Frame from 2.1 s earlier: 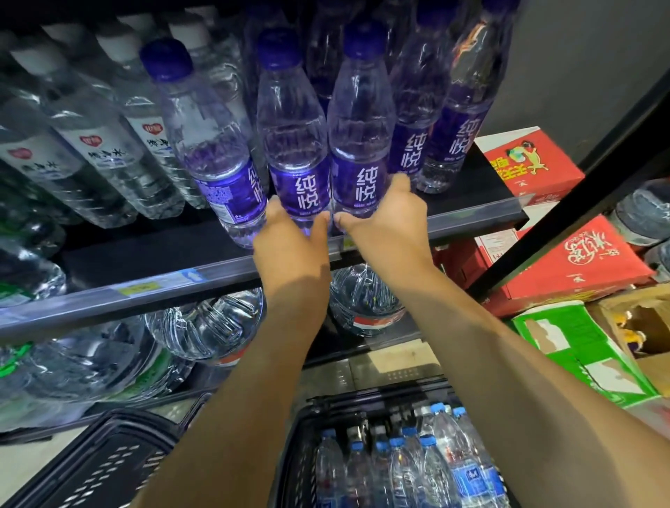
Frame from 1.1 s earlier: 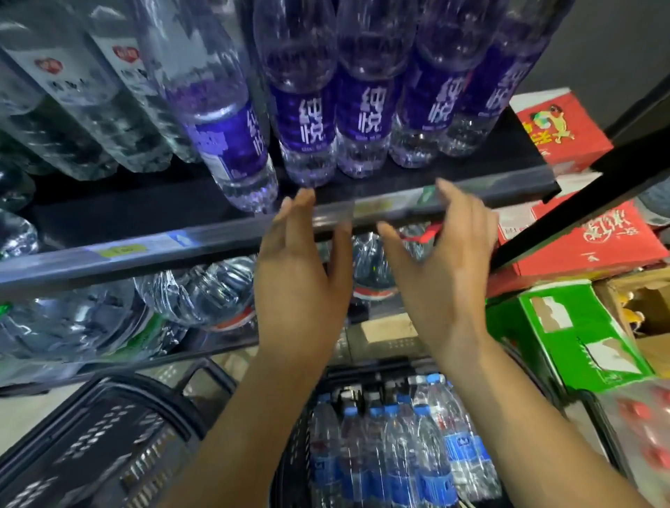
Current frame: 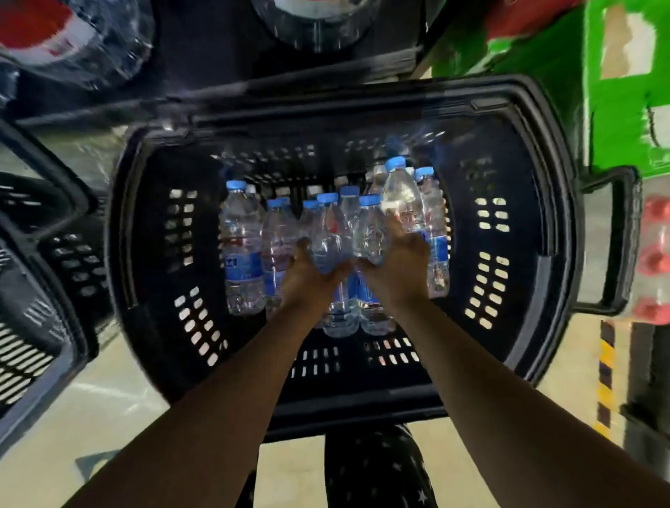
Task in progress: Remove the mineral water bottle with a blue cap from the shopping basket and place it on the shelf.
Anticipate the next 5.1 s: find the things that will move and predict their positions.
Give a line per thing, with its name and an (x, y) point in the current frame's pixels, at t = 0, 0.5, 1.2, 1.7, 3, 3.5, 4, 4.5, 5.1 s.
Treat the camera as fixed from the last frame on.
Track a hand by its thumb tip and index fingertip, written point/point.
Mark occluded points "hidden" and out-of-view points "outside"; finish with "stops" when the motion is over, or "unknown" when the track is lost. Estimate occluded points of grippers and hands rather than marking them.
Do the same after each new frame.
blue-cap water bottle: (334, 264) (316, 275) outside hidden hidden hidden hidden hidden hidden
blue-cap water bottle: (373, 264) (358, 278) hidden hidden hidden hidden hidden hidden hidden
left hand: (362, 256)/(311, 237) (332, 268)/(302, 247) outside/(141, 444) unknown
right hand: (351, 260)/(387, 211) (333, 261)/(340, 231) (412, 416)/(482, 354) unknown

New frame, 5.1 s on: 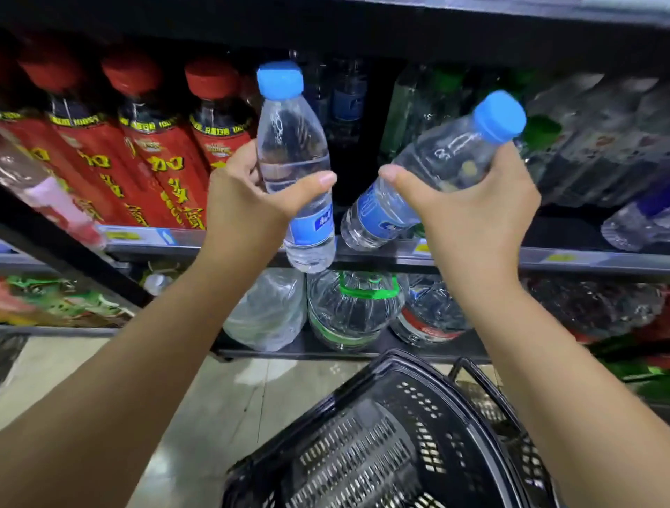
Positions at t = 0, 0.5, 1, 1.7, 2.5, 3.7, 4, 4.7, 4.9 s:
blue-cap water bottle: (296, 173) (299, 161) (310, 145) (317, 157) (312, 99) (311, 128) stops
blue-cap water bottle: (424, 178) (376, 152) (378, 156) (377, 156) (363, 101) (355, 125) stops
left hand: (327, 181)/(305, 155) (329, 174)/(308, 138) (344, 147)/(309, 142) (347, 210)/(312, 165) (329, 143)/(308, 128) (399, 367)/(362, 303) outside/(461, 443) outside outside
right hand: (386, 156)/(448, 151) (337, 136)/(409, 149) (344, 150)/(398, 154) (359, 216)/(382, 192) (345, 153)/(375, 143) (442, 366)/(447, 305) outside/(569, 454) outside outside

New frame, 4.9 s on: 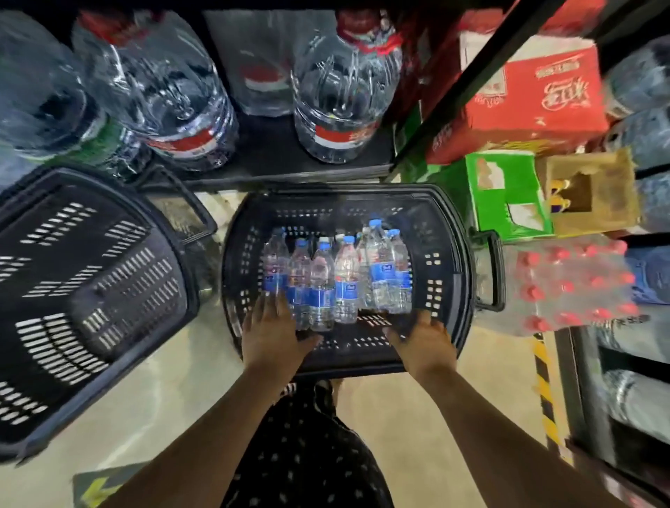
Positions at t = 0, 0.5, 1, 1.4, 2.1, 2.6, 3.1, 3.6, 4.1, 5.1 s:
blue-cap water bottle: (347, 279) (347, 279) (349, 279) (337, 278) (250, 367) outside outside outside hidden outside
blue-cap water bottle: (380, 264) (380, 264) (380, 261) (386, 273) (352, 284) (71, 378) outside outside outside outside
left hand: (323, 331)/(278, 283) (354, 272)/(331, 240) (368, 270)/(353, 254) (351, 264)/(327, 242) (271, 308)/(250, 273) outside outside outside unknown
right hand: (384, 329)/(418, 317) (383, 281)/(400, 279) (371, 281)/(392, 274) (378, 286)/(386, 285) (355, 289)/(359, 288) (107, 393)/(104, 388) outside outside outside outside

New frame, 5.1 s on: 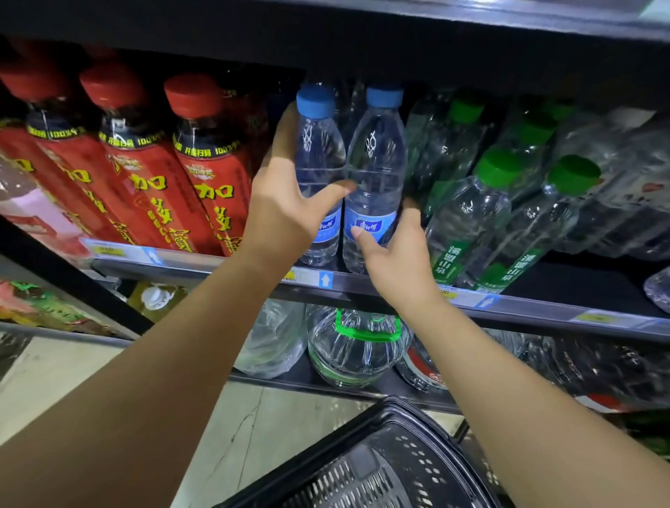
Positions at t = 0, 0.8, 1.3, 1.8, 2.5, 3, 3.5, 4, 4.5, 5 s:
blue-cap water bottle: (318, 178) (311, 146) (314, 121) (316, 107) (320, 147) stops
blue-cap water bottle: (374, 178) (380, 158) (370, 128) (366, 112) (358, 154) stops
left hand: (351, 178)/(304, 111) (308, 199)/(284, 194) (323, 172)/(287, 158) (323, 158)/(291, 142) (308, 385)/(290, 324) outside outside outside outside outside
right hand: (356, 226)/(380, 211) (355, 210)/(377, 207) (350, 185)/(380, 170) (351, 171)/(372, 159) (352, 407)/(390, 342) outside outside outside outside outside

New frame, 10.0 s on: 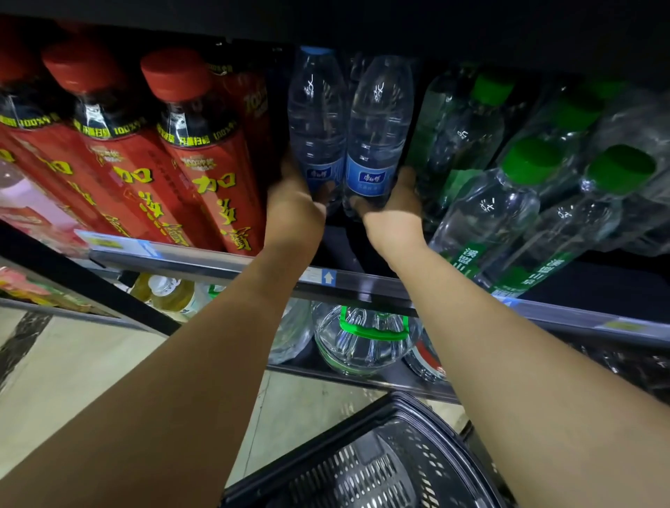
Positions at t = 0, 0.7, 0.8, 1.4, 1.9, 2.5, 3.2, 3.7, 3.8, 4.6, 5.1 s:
blue-cap water bottle: (317, 131) (322, 156) stops
blue-cap water bottle: (376, 134) (376, 157) stops
left hand: (324, 184)/(296, 149) (354, 484)/(312, 407) outside/(332, 493) outside outside outside outside outside outside unknown
right hand: (357, 199)/(391, 174) (410, 473)/(435, 393) outside/(473, 472) outside outside outside outside outside outside unknown

